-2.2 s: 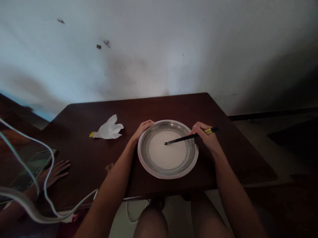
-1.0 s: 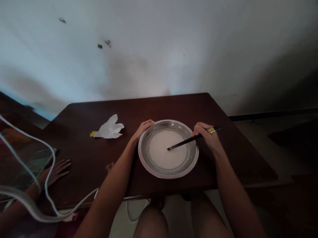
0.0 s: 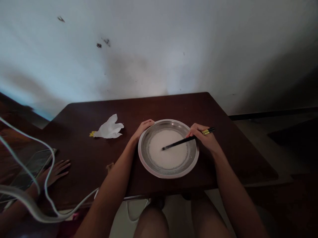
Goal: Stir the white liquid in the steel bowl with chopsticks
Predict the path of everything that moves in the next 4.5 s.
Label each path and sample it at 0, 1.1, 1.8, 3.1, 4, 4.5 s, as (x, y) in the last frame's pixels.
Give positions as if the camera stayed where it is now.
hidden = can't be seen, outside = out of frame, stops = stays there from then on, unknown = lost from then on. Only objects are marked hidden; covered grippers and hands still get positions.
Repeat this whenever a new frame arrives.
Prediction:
black chopsticks with gold bands: (189, 139) (194, 140) (190, 136) (196, 138) (192, 140) (197, 138)

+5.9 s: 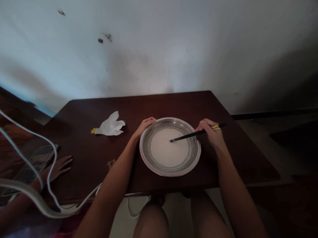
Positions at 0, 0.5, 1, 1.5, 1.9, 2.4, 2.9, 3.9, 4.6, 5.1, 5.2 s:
black chopsticks with gold bands: (198, 133) (191, 135) (196, 138) (198, 133) (193, 138) (199, 136) (194, 133) (197, 136) (192, 134) (193, 138) (194, 133)

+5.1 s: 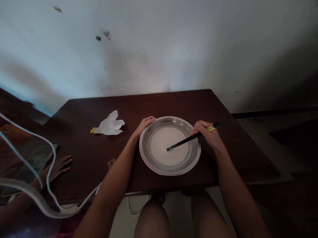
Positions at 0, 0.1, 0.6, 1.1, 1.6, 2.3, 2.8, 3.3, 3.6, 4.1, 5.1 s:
black chopsticks with gold bands: (193, 137) (194, 132) (195, 136) (200, 134) (194, 132) (199, 135) (196, 132) (193, 133) (193, 133) (193, 136) (195, 132)

